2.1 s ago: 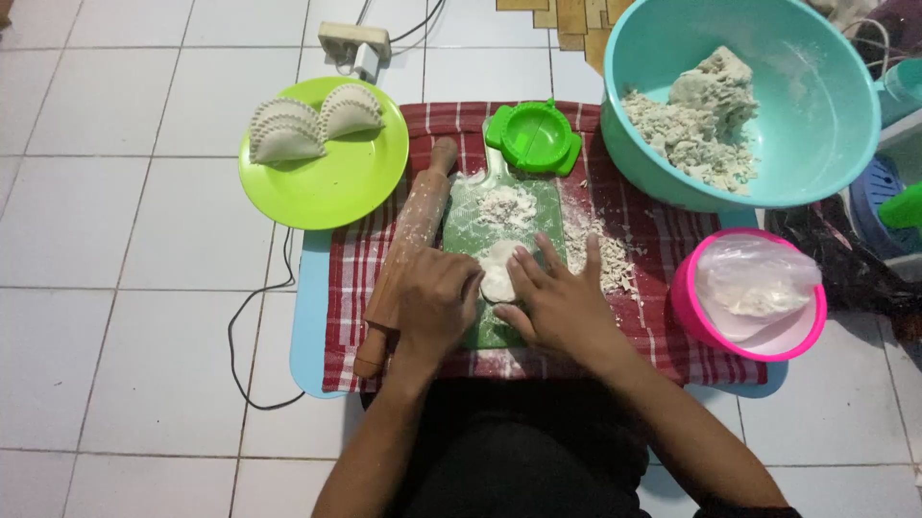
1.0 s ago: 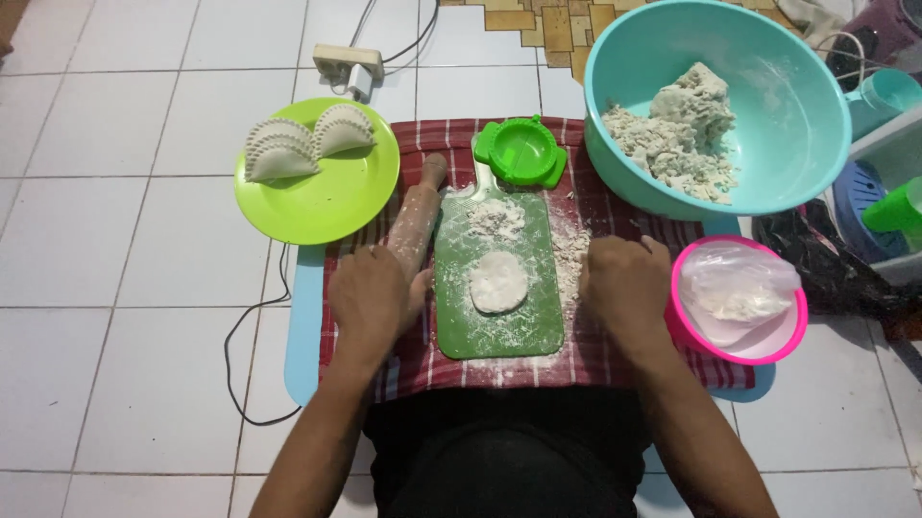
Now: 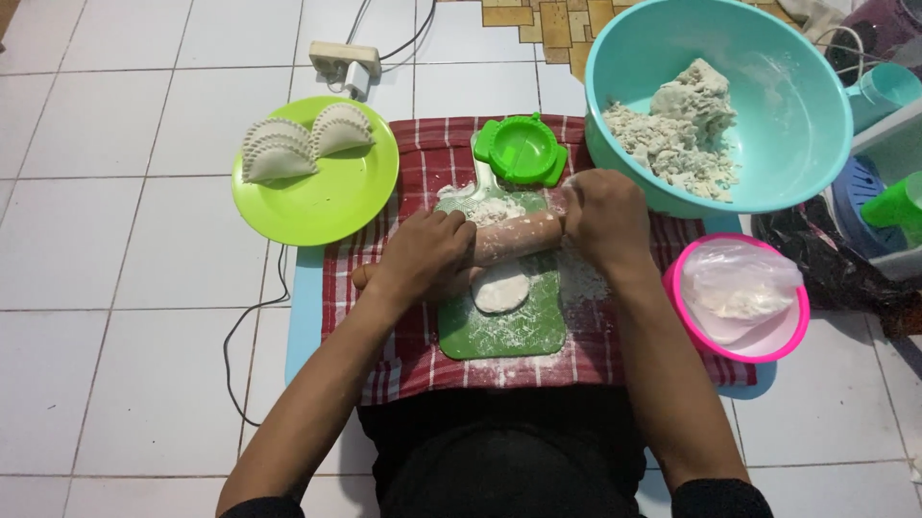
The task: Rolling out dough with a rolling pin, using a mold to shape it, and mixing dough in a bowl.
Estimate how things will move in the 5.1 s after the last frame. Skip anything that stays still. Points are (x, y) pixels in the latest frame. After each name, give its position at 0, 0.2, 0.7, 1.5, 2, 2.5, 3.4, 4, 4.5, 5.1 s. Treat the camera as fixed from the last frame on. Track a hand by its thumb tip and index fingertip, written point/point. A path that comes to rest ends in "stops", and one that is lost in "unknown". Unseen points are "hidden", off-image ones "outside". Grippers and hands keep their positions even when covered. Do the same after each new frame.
wooden rolling pin: (478, 246) (477, 245) (480, 245) (481, 248) (481, 297) (477, 261) (478, 307) (476, 283) (475, 278) (479, 331)
left hand: (472, 268)/(470, 230) (471, 267)/(467, 231) (471, 260)/(470, 229) (476, 266)/(473, 233) (519, 322)/(463, 261) (486, 244)/(450, 204) (501, 335)/(451, 278) (506, 309)/(443, 247) (489, 298)/(443, 236) (510, 400)/(446, 319)
right hand: (566, 194)/(573, 195) (588, 204)/(597, 219) (596, 257)/(602, 252) (519, 193)/(531, 177) (535, 282)/(543, 238) (507, 213)/(530, 156) (532, 299)/(537, 243) (524, 261)/(544, 199) (513, 261)/(536, 197) (536, 370)/(542, 294)

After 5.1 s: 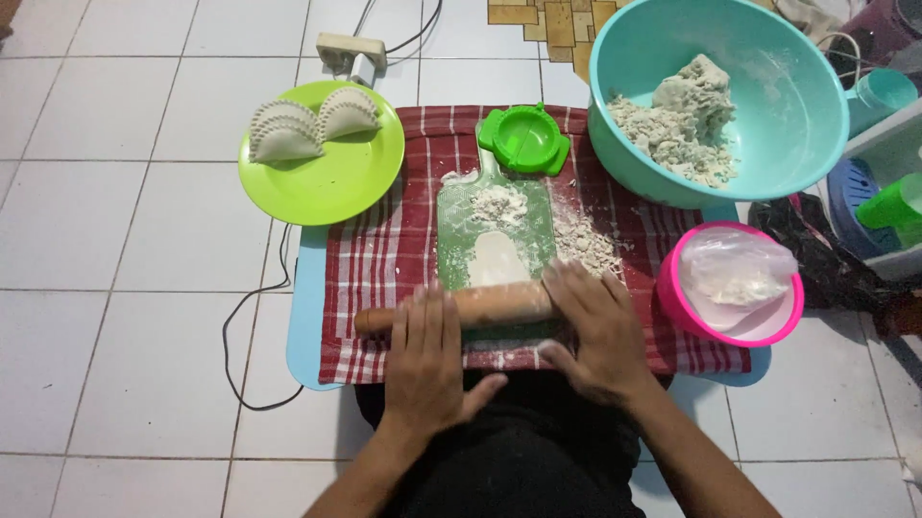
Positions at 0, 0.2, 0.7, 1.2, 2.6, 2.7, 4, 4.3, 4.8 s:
wooden rolling pin: (481, 307) (481, 309) (466, 242) (482, 303) (483, 317) (478, 299) (460, 249) (460, 250) (479, 323)
left hand: (509, 375)/(449, 294) (509, 373)/(449, 298) (462, 225)/(439, 204) (511, 371)/(477, 297) (503, 370)/(449, 311) (499, 343)/(441, 280) (469, 245)/(421, 188) (475, 239)/(424, 185) (503, 396)/(461, 329)
right hand: (536, 346)/(544, 273) (546, 346)/(544, 276) (486, 181)/(516, 132) (545, 334)/(559, 256) (553, 356)/(561, 287) (545, 320)/(554, 252) (495, 219)/(511, 157) (493, 212)/(525, 147) (555, 382)/(557, 307)

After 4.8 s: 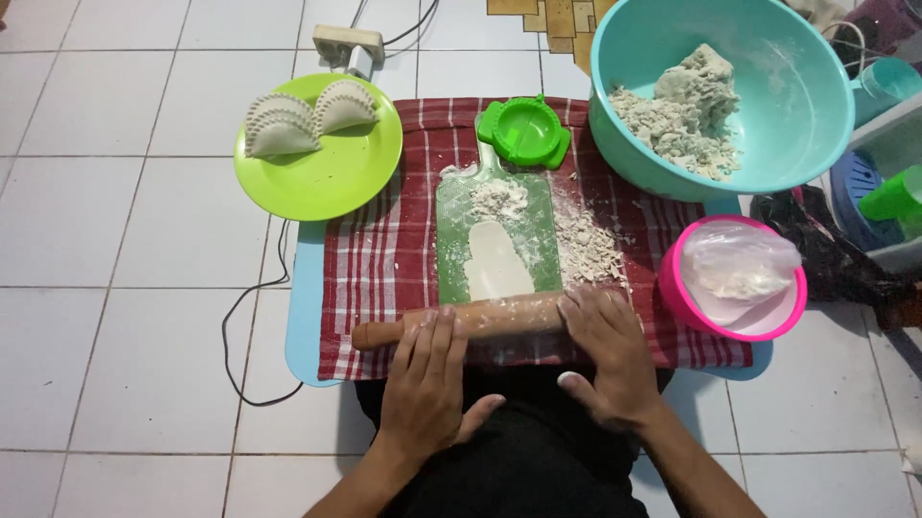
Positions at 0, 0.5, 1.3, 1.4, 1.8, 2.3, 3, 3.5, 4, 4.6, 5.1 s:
wooden rolling pin: (481, 319) (482, 286) (426, 194) (424, 194) (425, 196) (424, 195) (426, 196) (425, 196) (425, 198) (471, 216) (475, 243)
flattened piece of white dough: (498, 272) (498, 272) (485, 261) (483, 257) (484, 212) (493, 225) (471, 255) (477, 256) (477, 256) stops
left hand: (506, 393)/(463, 325) (459, 313)/(453, 282) (402, 226)/(425, 236) (402, 226)/(422, 234) (400, 227)/(421, 233) (400, 226)/(423, 236) (400, 230)/(424, 237) (401, 229)/(425, 234) (402, 230)/(426, 240) (446, 257)/(432, 223) (462, 233)/(445, 219)
right hand: (558, 379)/(560, 302) (535, 312)/(548, 278) (505, 334)/(506, 308) (513, 317)/(512, 292) (525, 217)/(517, 214) (482, 257)/(481, 258) (519, 254)/(525, 242) (515, 262)/(521, 242) (520, 256)/(527, 246) (576, 181)/(586, 174) (520, 199)/(532, 164)

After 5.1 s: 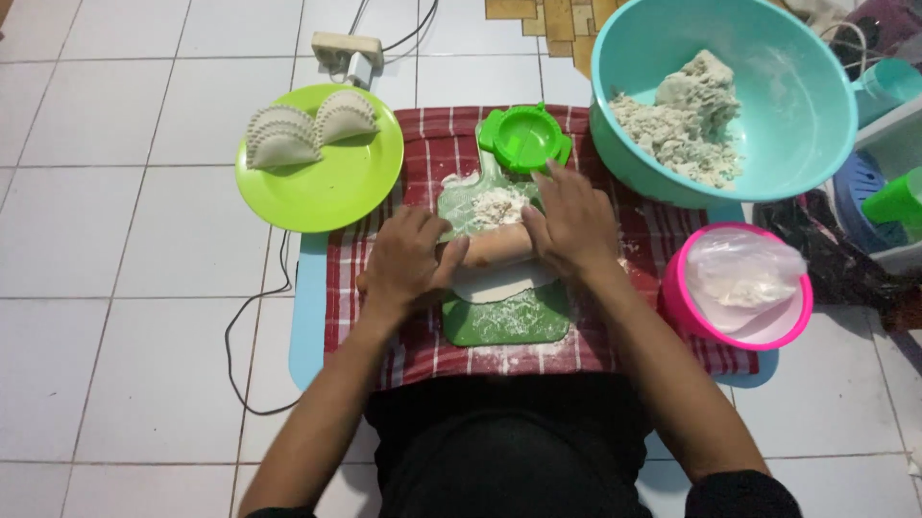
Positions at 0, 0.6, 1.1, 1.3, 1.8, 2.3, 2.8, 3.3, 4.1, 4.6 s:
wooden rolling pin: (478, 252) (479, 245) (491, 300) (487, 278) (474, 245) (480, 286) (479, 279) (483, 271) (490, 318) (487, 297)
flattened piece of white dough: (504, 281) (504, 281) (504, 281) (504, 281) (504, 281) (504, 281) (504, 281) (504, 281) (509, 320) (507, 283)
left hand: (465, 242)/(448, 228) (467, 231)/(433, 189) (516, 346)/(441, 270) (489, 295)/(440, 234) (462, 221)/(424, 193) (484, 310)/(434, 243) (494, 318)/(438, 240) (469, 275)/(440, 216) (507, 395)/(453, 309) (499, 318)/(478, 265)
right hand: (523, 207)/(534, 172) (522, 210)/(532, 154) (555, 304)/(573, 232) (543, 257)/(558, 198) (511, 205)/(539, 156) (540, 297)/(535, 242) (533, 283)/(537, 230) (551, 242)/(541, 192) (572, 335)/(564, 259) (533, 302)/(531, 260)

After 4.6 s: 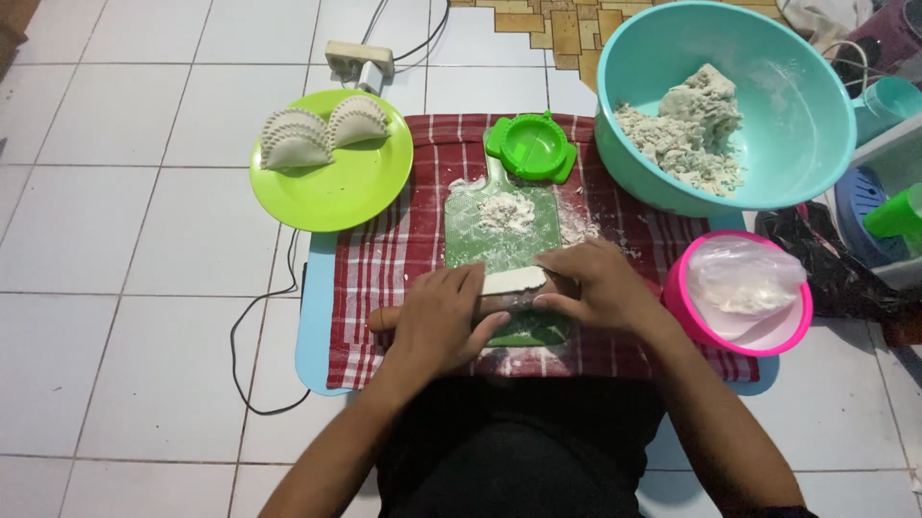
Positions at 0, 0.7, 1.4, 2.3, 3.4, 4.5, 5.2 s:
wooden rolling pin: (491, 298) (490, 286) (486, 284) (484, 241) (436, 219) (483, 221) (504, 217)
flattened piece of white dough: (513, 281) (509, 246) (506, 246) (519, 254) (491, 278) (539, 264) (539, 264)
left hand: (503, 319)/(483, 266) (498, 256)/(491, 251) (487, 284)/(476, 269) (470, 256)/(466, 260) (420, 227)/(438, 236) (471, 234)/(484, 246) (489, 228)/(504, 243)
right hand: (536, 304)/(535, 262) (526, 246)/(523, 252) (534, 244)/(535, 231) (573, 267)/(588, 242) (515, 282)/(509, 276) (499, 245)/(500, 245) (676, 156)/(683, 132)

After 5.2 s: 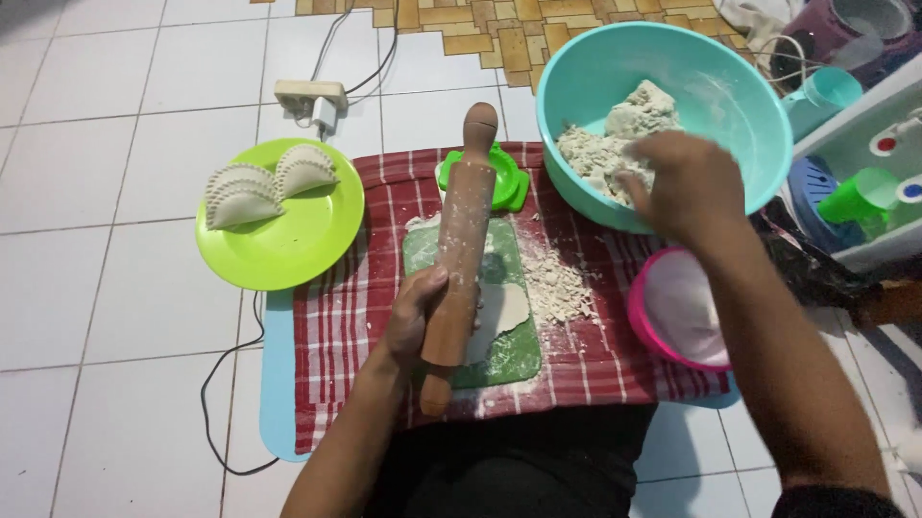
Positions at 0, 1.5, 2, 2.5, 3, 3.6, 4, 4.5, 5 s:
wooden rolling pin: (460, 259) (468, 223) (387, 261) (372, 261) (376, 264) (381, 266) (380, 265) (394, 270) (435, 285)
flattened piece of white dough: (493, 314) (493, 314) (448, 321) (452, 332) (464, 318) (473, 316) (470, 319) (456, 313) (474, 324)
left hand: (445, 272)/(463, 285) (451, 212)/(491, 234) (355, 245)/(414, 259) (339, 251)/(403, 262) (340, 254)/(403, 265) (349, 256)/(409, 269) (350, 256)/(409, 270) (401, 273)/(426, 286) (458, 302)/(427, 268)
right hand: (626, 178)/(630, 155) (663, 138)/(664, 135) (476, 297)/(464, 289) (452, 304)/(454, 293) (490, 285)/(496, 278) (480, 249)/(485, 248) (492, 281)/(475, 277) (460, 342)/(466, 291) (464, 231)/(467, 205)

